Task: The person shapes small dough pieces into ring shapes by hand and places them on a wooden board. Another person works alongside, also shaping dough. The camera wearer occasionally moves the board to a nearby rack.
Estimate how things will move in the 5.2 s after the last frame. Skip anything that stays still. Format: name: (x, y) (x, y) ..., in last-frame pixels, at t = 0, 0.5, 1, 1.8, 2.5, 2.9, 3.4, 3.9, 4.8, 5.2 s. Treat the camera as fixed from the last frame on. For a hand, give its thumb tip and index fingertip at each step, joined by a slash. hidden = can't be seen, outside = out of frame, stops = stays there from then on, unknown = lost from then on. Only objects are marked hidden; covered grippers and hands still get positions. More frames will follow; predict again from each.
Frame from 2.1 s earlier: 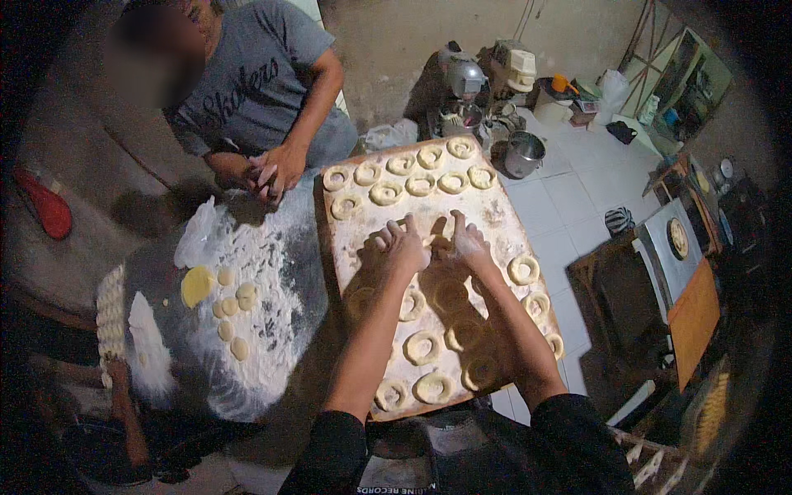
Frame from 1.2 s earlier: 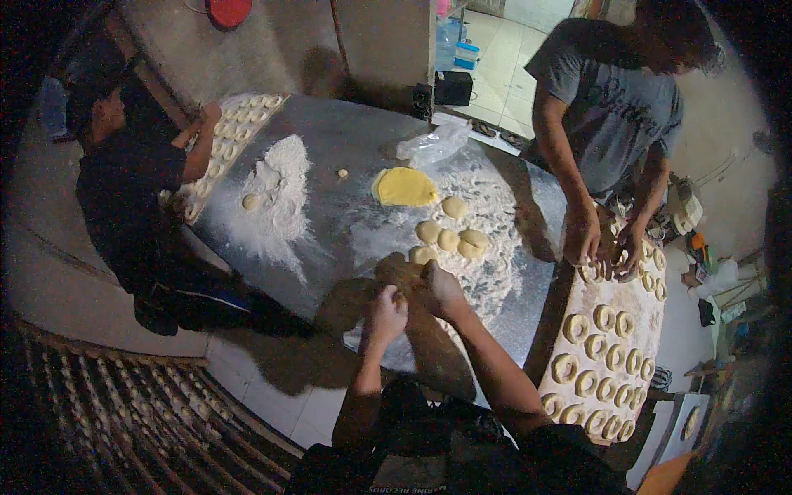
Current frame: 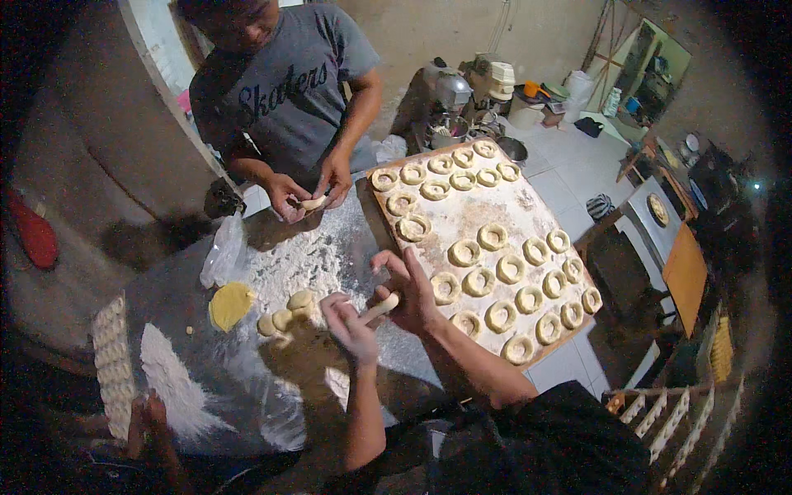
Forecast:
dough ring: (380, 308) (443, 239) (423, 252) (430, 256) stops
dough ring: (267, 325) (267, 325) (267, 325) (307, 302) (291, 339) (308, 339) (501, 240) (545, 207) (502, 230) (526, 230)
left hand: (341, 303)/(347, 296) (417, 234)/(418, 232) (391, 247)/(359, 233) (326, 318)/(302, 309) (308, 335)/(297, 326) (296, 332)/(288, 312) (467, 226)/(466, 226) (521, 190)/(516, 195) (479, 236)/(455, 208) (315, 341)/(300, 334)
right hand: (365, 291)/(352, 278) (439, 227)/(428, 214) (420, 230)/(429, 196) (315, 296)/(314, 287) (302, 321)/(293, 283) (313, 322)/(304, 294) (490, 228)/(474, 212) (551, 184)/(532, 181) (486, 226)/(489, 199) (317, 297)/(313, 286)

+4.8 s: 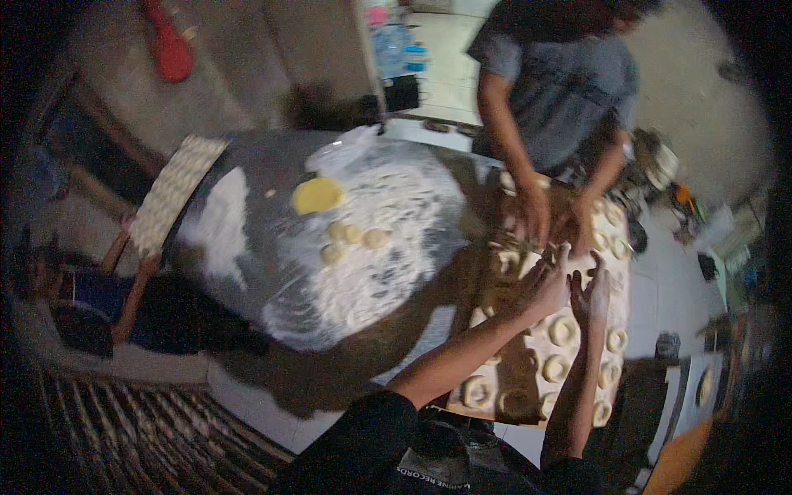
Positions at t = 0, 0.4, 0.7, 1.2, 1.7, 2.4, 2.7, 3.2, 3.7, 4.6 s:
dough ring: (579, 287) (602, 305) stops
dough ring: (375, 238) (384, 232) (356, 247) (346, 255) (527, 285) (664, 311) (638, 297) (622, 309) (629, 323) (629, 323)
dough ring: hidden hidden hidden hidden (339, 257) (339, 257) (339, 257) (339, 257) (378, 245) (380, 254)
left hand: (557, 278)/(552, 239) (362, 272)/(354, 258) (373, 260)/(370, 253) (363, 258)/(355, 241) (514, 275)/(514, 272) (642, 286)/(640, 284) (633, 276)/(626, 260) (611, 298)/(614, 268) (372, 258)/(366, 250) (393, 254)/(383, 232)
right hand: (569, 273)/(586, 252) (389, 238)/(392, 228) (373, 251)/(380, 235) (369, 263)/(373, 234) (545, 275)/(531, 257) (671, 300)/(663, 279) (642, 282)/(645, 279) (612, 299)/(639, 283) (388, 248)/(394, 244) (405, 253)/(398, 235)

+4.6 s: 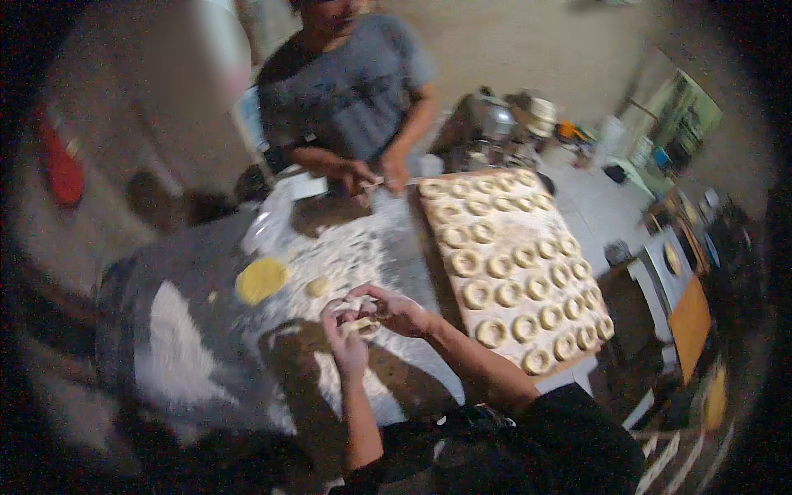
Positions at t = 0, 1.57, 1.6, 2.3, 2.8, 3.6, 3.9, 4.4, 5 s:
dough ring: (359, 322) (557, 224) (557, 224) (564, 226) stops
dough ring: (317, 287) (317, 287) (317, 287) (317, 287) (331, 280) (353, 329) (390, 314) (535, 258) (577, 214)
left hand: (358, 315)/(338, 301) (546, 208)/(529, 199) (547, 213)/(530, 201) (497, 264)/(489, 251) (331, 351)/(329, 348) (358, 333)/(349, 325) (388, 326)/(372, 304) (511, 261)/(509, 252) (563, 210)/(556, 211)
right hand: (372, 308)/(353, 296) (551, 215)/(563, 202) (550, 220)/(562, 204) (520, 252)/(526, 231) (327, 287)/(333, 275) (359, 328)/(353, 291) (401, 311)/(382, 294) (534, 243)/(514, 228) (577, 212)/(564, 203)

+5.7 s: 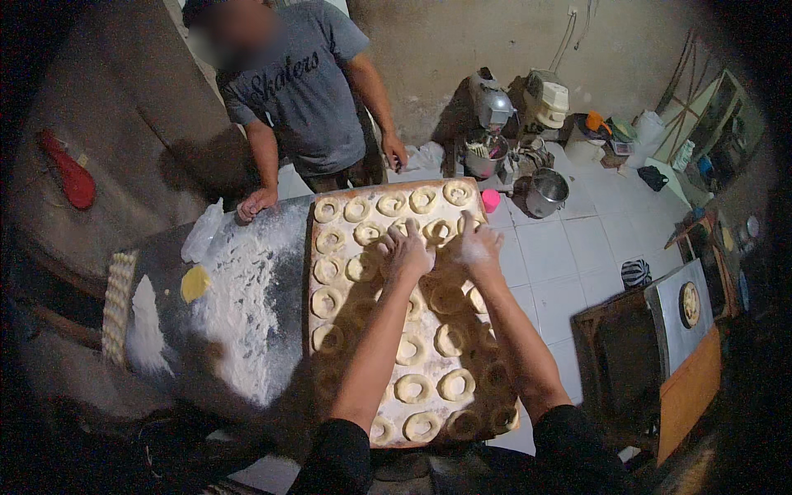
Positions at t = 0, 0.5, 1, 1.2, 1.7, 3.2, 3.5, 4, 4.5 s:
wooden board of dough rings: (408, 309) (408, 309) (412, 313) (401, 310) (453, 317) outside outside outside outside
left hand: (427, 253)/(404, 223) (310, 368)/(296, 363) (311, 401)/(315, 401) (292, 390)/(317, 382) (366, 466)/(376, 435) outside outside outside outside
right hand: (453, 240)/(472, 213) (533, 353)/(539, 345) (539, 367)/(520, 375) (549, 355)/(510, 366) (626, 371)/(602, 349) (382, 437)/(363, 459) (407, 417)/(384, 438) (422, 469)/(375, 462) (395, 456)/(368, 459)

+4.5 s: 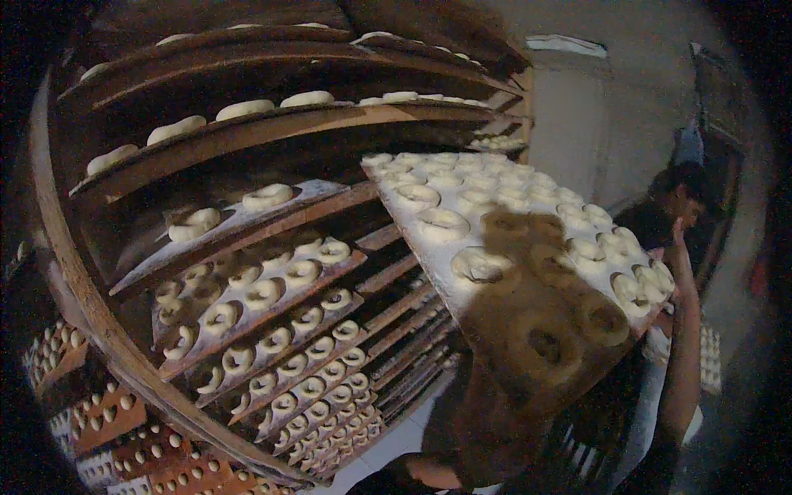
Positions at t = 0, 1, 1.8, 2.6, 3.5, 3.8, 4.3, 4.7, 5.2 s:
wooden board of dough rings: (520, 247) (421, 195) (431, 192) hidden hidden hidden hidden hidden hidden
left hand: (496, 373)/(468, 336) (403, 202)/(389, 198) (388, 211)/(396, 235) unknown
right hand: (681, 214)/(652, 251) (522, 168)/(508, 180) (505, 192)/(517, 186) unknown

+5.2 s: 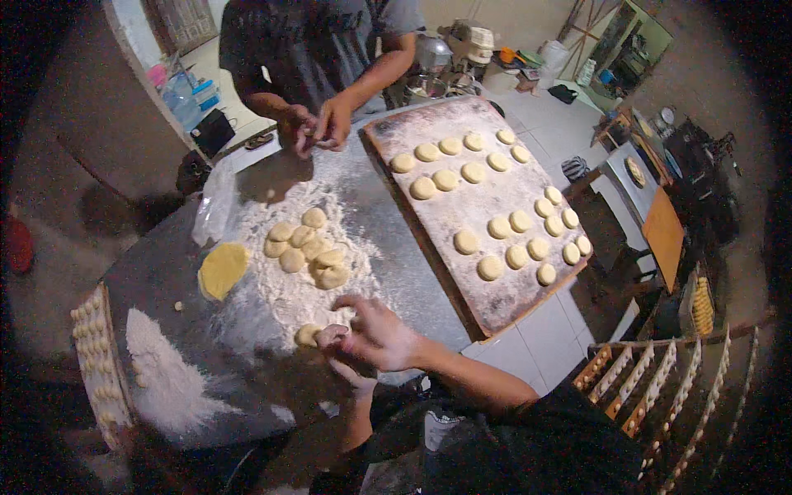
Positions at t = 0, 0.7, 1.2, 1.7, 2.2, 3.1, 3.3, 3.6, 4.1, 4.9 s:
dough ring: (350, 350) (497, 301) (514, 291) (491, 303) (495, 304) (495, 304) (495, 304) (495, 304) (495, 304) hidden
flat round dough piece: (308, 335) (308, 335) (308, 335) (308, 335) (308, 335) (331, 330) (324, 327) (323, 350) (355, 337) (509, 299)
flat round dough piece: (490, 267) (490, 267) (490, 267) (490, 267) (468, 273) hidden hidden hidden hidden (380, 322)
flat round dough piece: (517, 256) (517, 256) (517, 256) (517, 256) (494, 258) hidden hidden hidden hidden (401, 338)
left hand: (339, 346)/(343, 333) (478, 298)/(476, 294) (496, 286)/(489, 279) (485, 304)/(460, 287) (466, 277)/(457, 269) (337, 337)/(324, 330) (331, 332)/(315, 323) (310, 344)/(297, 335) (350, 335)/(328, 319) (485, 288)/(479, 290)
right hand: (344, 347)/(344, 321) (502, 293)/(493, 281) (518, 275)/(503, 256) (499, 295)/(502, 265) (486, 257)/(487, 243) (337, 335)/(332, 304) (316, 314)/(314, 271) (350, 332)/(318, 305) (373, 339)/(351, 314) (528, 284)/(506, 259)

